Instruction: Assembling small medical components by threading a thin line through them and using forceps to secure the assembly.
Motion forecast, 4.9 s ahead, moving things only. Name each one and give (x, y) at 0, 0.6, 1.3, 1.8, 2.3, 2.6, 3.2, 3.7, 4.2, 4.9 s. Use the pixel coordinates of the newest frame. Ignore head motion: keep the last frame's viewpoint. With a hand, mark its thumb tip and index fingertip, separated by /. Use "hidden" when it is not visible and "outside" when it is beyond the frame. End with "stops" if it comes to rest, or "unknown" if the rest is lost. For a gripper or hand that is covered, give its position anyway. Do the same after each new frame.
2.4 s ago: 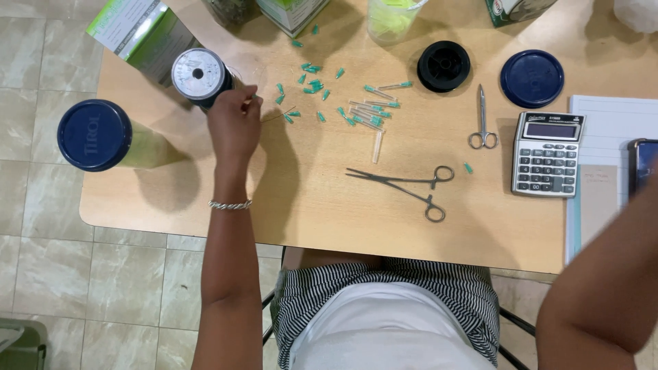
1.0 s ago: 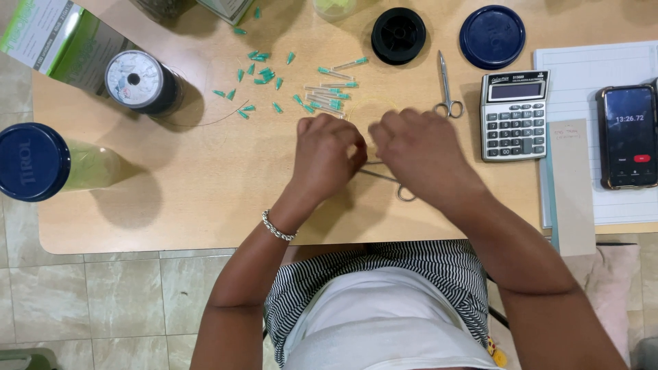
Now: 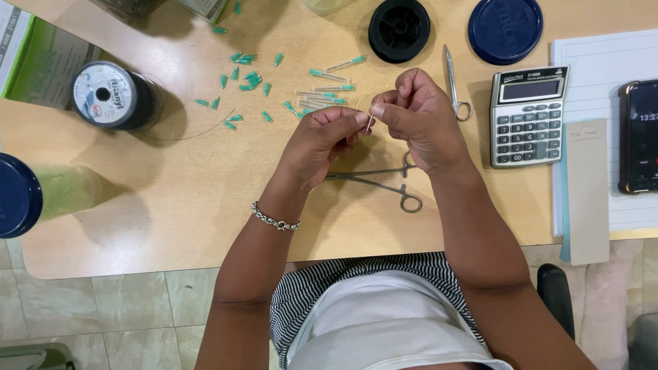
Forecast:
steel forceps: (375, 180) (375, 180) (374, 186) (380, 168) (360, 122) (364, 122) (361, 119) (364, 123) stops
thin bare metal needle: (369, 122) (363, 119) (343, 104) (328, 92) (336, 94) (340, 94) (340, 94) (343, 96) stops
strand of yellow-green line: (364, 102) (376, 111) (359, 90) (365, 98) (370, 92) (373, 88) (375, 93) (384, 100) (381, 100) hidden
left hand: (365, 117)/(368, 121) (361, 120)/(360, 120) (343, 113)/(341, 113) (330, 102)/(331, 99) (335, 101)/(334, 95) (339, 105)/(338, 94) (337, 107)/(336, 92) (340, 109)/(339, 94) (337, 100)/(340, 91) (337, 101)/(341, 95)
right hand: (374, 108)/(403, 91) (381, 120)/(405, 98) (421, 208)/(416, 182) (388, 252)/(376, 207) (415, 190)/(349, 179) (422, 187)/(354, 180) (415, 185)/(361, 186) (373, 188)/(381, 195) (415, 193)/(354, 194) (425, 174)/(358, 196)

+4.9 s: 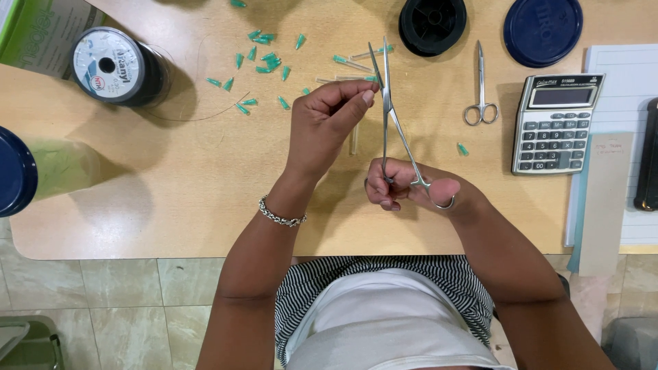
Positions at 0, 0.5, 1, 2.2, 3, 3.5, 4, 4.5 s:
steel forceps: (392, 120) (393, 119) (388, 118) (390, 118) (396, 121) (383, 201) (395, 178) (395, 178)
thin bare metal needle: (375, 89) (379, 93) (374, 89) (375, 91) (377, 90) (331, 64) (377, 96) (396, 116)
left hand: (370, 91)/(374, 86) (376, 100)/(378, 92) (369, 97)/(373, 87) (368, 102)/(374, 88) (367, 103)/(371, 88) (335, 73)/(333, 63) (380, 107)/(378, 92) (390, 129)/(391, 120)
right hand: (460, 178)/(377, 193) (473, 179)/(385, 193) (457, 176)/(397, 191) (454, 166)/(405, 191) (469, 162)/(396, 191) (424, 234)/(425, 206) (410, 127)/(414, 122) (403, 99)/(403, 109)

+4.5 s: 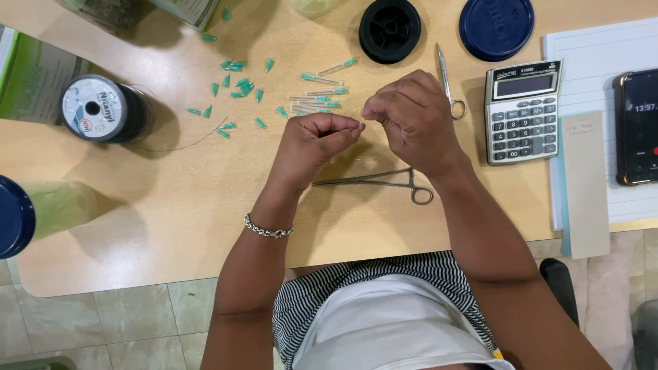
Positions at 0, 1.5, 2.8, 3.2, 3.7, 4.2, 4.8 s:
thin bare metal needle: (363, 122) (362, 113) (341, 103) (367, 139) (357, 116) (333, 102) (361, 141)
strand of yellow-green line: (365, 118) (362, 116) (346, 103) (373, 128) (358, 104) (336, 93) (363, 131)
left hand: (359, 136)/(359, 127) (356, 128)/(357, 121) (340, 116)/(341, 93) (367, 144)/(373, 131) (356, 122)/(352, 105) (339, 110)/(330, 87) (366, 148)/(369, 132)
right hand: (364, 106)/(366, 116) (364, 119)/(367, 123) (355, 124)/(361, 125) (375, 104)/(374, 110) (371, 112)/(368, 122) (365, 125)/(366, 136) (361, 141)/(355, 110)

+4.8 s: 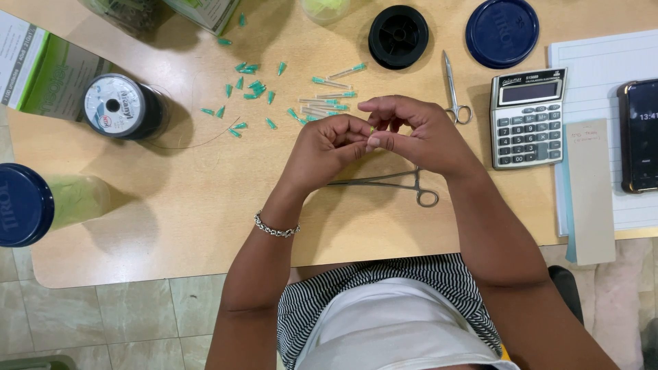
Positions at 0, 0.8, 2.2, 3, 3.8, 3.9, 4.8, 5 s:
left hand: (373, 147)/(377, 132) (370, 151)/(364, 123) (359, 131)/(355, 135) (368, 121)/(369, 123) (368, 126)/(365, 128) (366, 127)/(363, 130) (356, 136)/(353, 131) (349, 123)/(345, 122)
right hand: (369, 140)/(364, 110) (368, 140)/(370, 136) (350, 143)/(347, 115) (363, 135)/(353, 102) (364, 129)/(354, 122) (364, 130)/(355, 123) (365, 126)/(362, 133) (370, 120)/(369, 129)

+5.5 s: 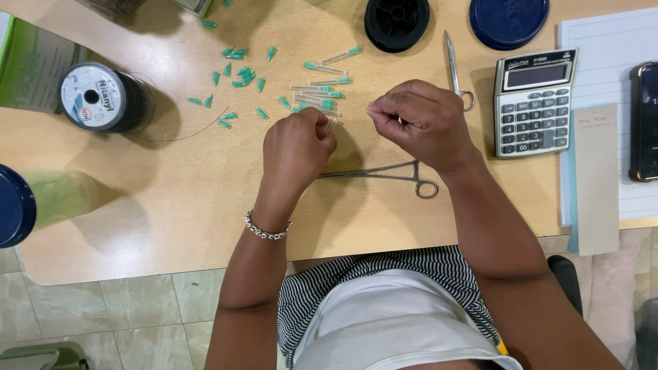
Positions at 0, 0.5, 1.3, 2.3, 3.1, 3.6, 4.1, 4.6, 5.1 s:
strand of yellow-green line: (368, 109) (357, 118) (356, 121) (359, 117) (358, 122) (360, 123) (361, 117) (361, 113) (362, 119)
left hand: (330, 138)/(323, 128) (341, 120)/(351, 111) (345, 121)/(351, 125) (350, 122)/(351, 120) (359, 128)/(358, 125) (357, 129)/(357, 123) (353, 119)/(359, 104) (351, 118)/(361, 110) (353, 122)/(362, 116)
right hand: (376, 101)/(373, 112) (371, 110)/(368, 118) (359, 119)/(355, 113) (356, 130)/(354, 102) (357, 128)/(357, 119) (360, 124)/(362, 124) (366, 111)/(368, 111) (365, 113)/(369, 110) (365, 118)/(368, 111)

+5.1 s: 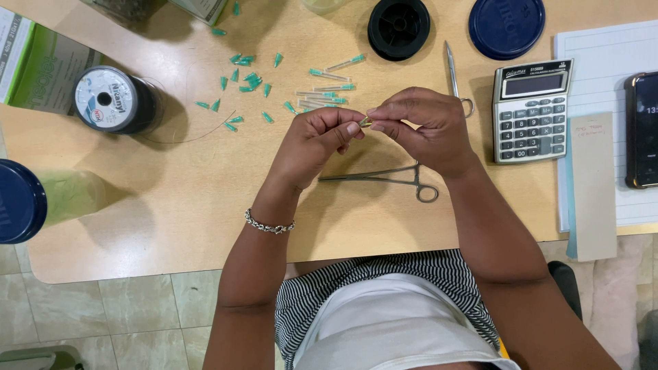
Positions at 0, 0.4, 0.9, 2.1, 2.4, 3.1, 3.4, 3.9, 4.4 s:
strand of yellow-green line: (366, 122) (370, 127) (368, 134) outside outside hidden hidden hidden hidden
hypodermic needle with teal hub: (356, 60) (356, 60) (356, 60) (356, 60) (356, 60) (359, 60) (352, 105) (375, 123) (374, 130)
clear plastic needle cap: (339, 65) (339, 65) (339, 65) (339, 65) (339, 65) (345, 60) (342, 103) (325, 125) hidden
left hand: (357, 125)/(366, 119) (359, 130)/(368, 125) (360, 132)/(369, 127) (272, 69)/(283, 74) (255, 65)/(265, 70) (305, 78)/(294, 65) (352, 108)/(354, 95) (323, 129)/(325, 121) (325, 122)/(320, 104)
right hand: (369, 120)/(372, 114) (371, 131)/(374, 120) (368, 132)/(371, 124) outside/(395, 3) outside (368, 61)/(377, 56) (363, 105)/(359, 102) (385, 124)/(379, 119) (397, 62)/(409, 35)

